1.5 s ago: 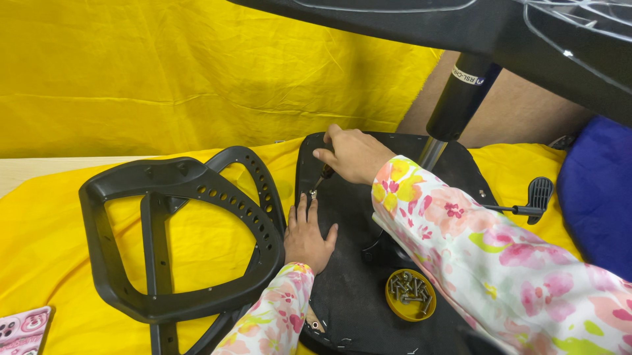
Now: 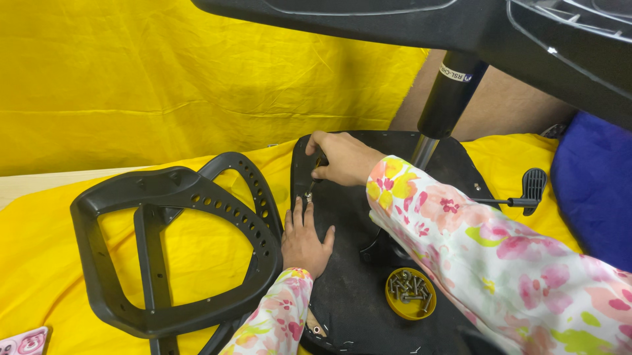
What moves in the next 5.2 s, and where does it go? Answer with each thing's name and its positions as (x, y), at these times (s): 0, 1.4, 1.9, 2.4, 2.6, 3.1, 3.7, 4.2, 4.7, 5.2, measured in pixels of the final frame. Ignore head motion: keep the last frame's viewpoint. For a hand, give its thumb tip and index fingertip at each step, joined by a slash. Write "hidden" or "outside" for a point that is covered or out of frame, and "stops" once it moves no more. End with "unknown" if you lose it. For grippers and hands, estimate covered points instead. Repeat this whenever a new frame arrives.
right hand: (313, 174)/(312, 151) (316, 164)/(318, 147) (314, 158)/(326, 145) (314, 172)/(318, 148) (318, 163)/(315, 151) (319, 160)/(327, 151) (313, 158)/(326, 147) (303, 168)/(311, 143) (316, 166)/(312, 155) (310, 156)/(317, 156)

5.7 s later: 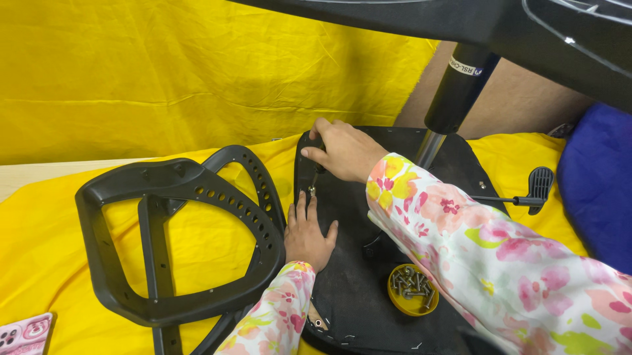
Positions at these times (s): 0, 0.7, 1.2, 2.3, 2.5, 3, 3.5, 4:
right hand: (305, 151)/(318, 137) (308, 156)/(317, 136) (320, 158)/(309, 138) (322, 162)/(310, 144) (308, 145)/(321, 126) (309, 156)/(311, 132) (314, 154)/(309, 143) (318, 159)/(308, 141)

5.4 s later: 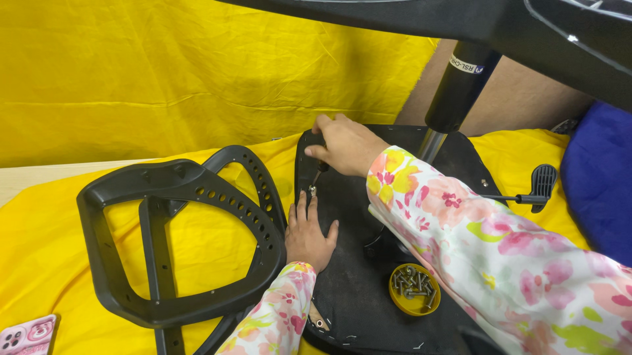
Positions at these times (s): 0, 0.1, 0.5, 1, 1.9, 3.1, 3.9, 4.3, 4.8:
right hand: (311, 151)/(319, 131) (317, 141)/(333, 136) (312, 156)/(310, 134) (324, 154)/(317, 136) (317, 145)/(327, 138) (321, 145)/(330, 138) (318, 161)/(310, 136) (323, 161)/(310, 142) (317, 152)/(314, 138)

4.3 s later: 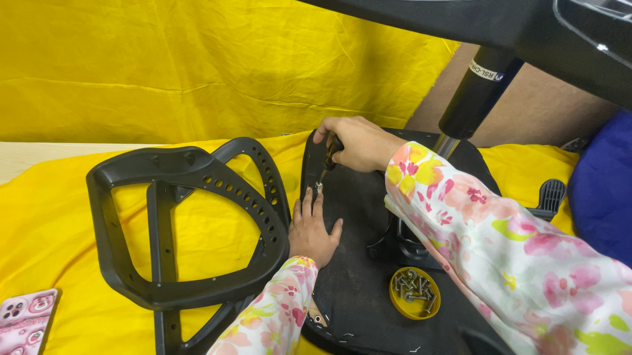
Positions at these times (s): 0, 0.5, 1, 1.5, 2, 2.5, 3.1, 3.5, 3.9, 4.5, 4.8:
right hand: (333, 159)/(321, 139) (328, 149)/(326, 136) (325, 136)/(346, 128) (321, 149)/(332, 127) (327, 154)/(328, 129) (335, 163)/(325, 140) (333, 159)/(320, 142) (334, 154)/(332, 142) (335, 142)/(343, 136) (335, 151)/(333, 136) (324, 155)/(326, 133)

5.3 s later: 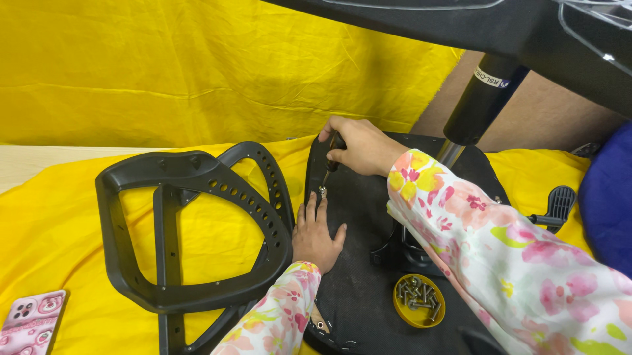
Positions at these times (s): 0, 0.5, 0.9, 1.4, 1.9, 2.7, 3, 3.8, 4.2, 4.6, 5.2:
left hand: (343, 227)/(321, 197) (343, 226)/(321, 197) (323, 201)/(302, 177) (324, 190)/(316, 187) (324, 190)/(317, 187) (320, 192)/(318, 187) (321, 191)/(317, 187) (320, 189)/(318, 184) (323, 191)/(317, 188) stops
right hand: (328, 157)/(326, 137) (330, 163)/(320, 150) (327, 153)/(338, 150) (334, 157)/(340, 150) (323, 147)/(337, 133) (324, 155)/(323, 138) (318, 155)/(330, 134) (323, 156)/(321, 138) (317, 150)/(333, 137) (330, 165)/(319, 153) (331, 156)/(323, 140)

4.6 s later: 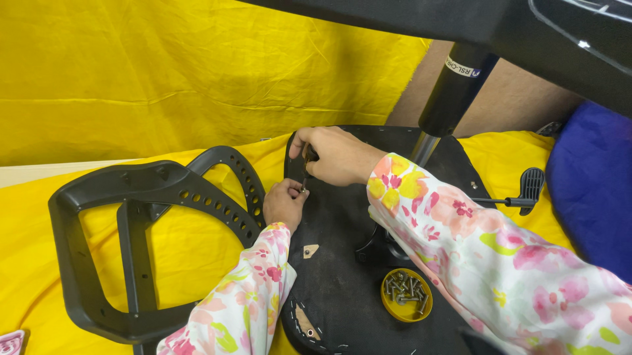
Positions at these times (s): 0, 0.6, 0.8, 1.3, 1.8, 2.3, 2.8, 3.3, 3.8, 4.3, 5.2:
screwdriver with red and black handle: (308, 164) (309, 166) (308, 164) (306, 164) (315, 167) (321, 169) (327, 173) (341, 188) (400, 170) (425, 208) (434, 209)
small silver screw: (301, 191) (302, 188) (302, 189) (303, 187) (302, 189) (301, 189) (302, 191) (299, 188) (355, 200) (408, 267) hidden
left hand: (306, 193)/(300, 189) (310, 191)/(300, 189) (313, 190)/(300, 189) (304, 191)/(300, 187) (310, 190)/(300, 190) (305, 193)/(302, 188) (308, 193)/(301, 190) (304, 191)/(300, 190) (352, 200)/(348, 194) (403, 266)/(398, 261) (401, 272)/(384, 259)
right hand: (310, 167)/(298, 155) (311, 158)/(301, 141) (310, 163)/(300, 144) (314, 162)/(296, 144) (310, 154)/(311, 147) (336, 169)/(321, 156) (339, 173)/(330, 162) (352, 201)/(350, 180) (406, 196)/(404, 178) (435, 234)/(432, 212) (433, 229)/(437, 212)

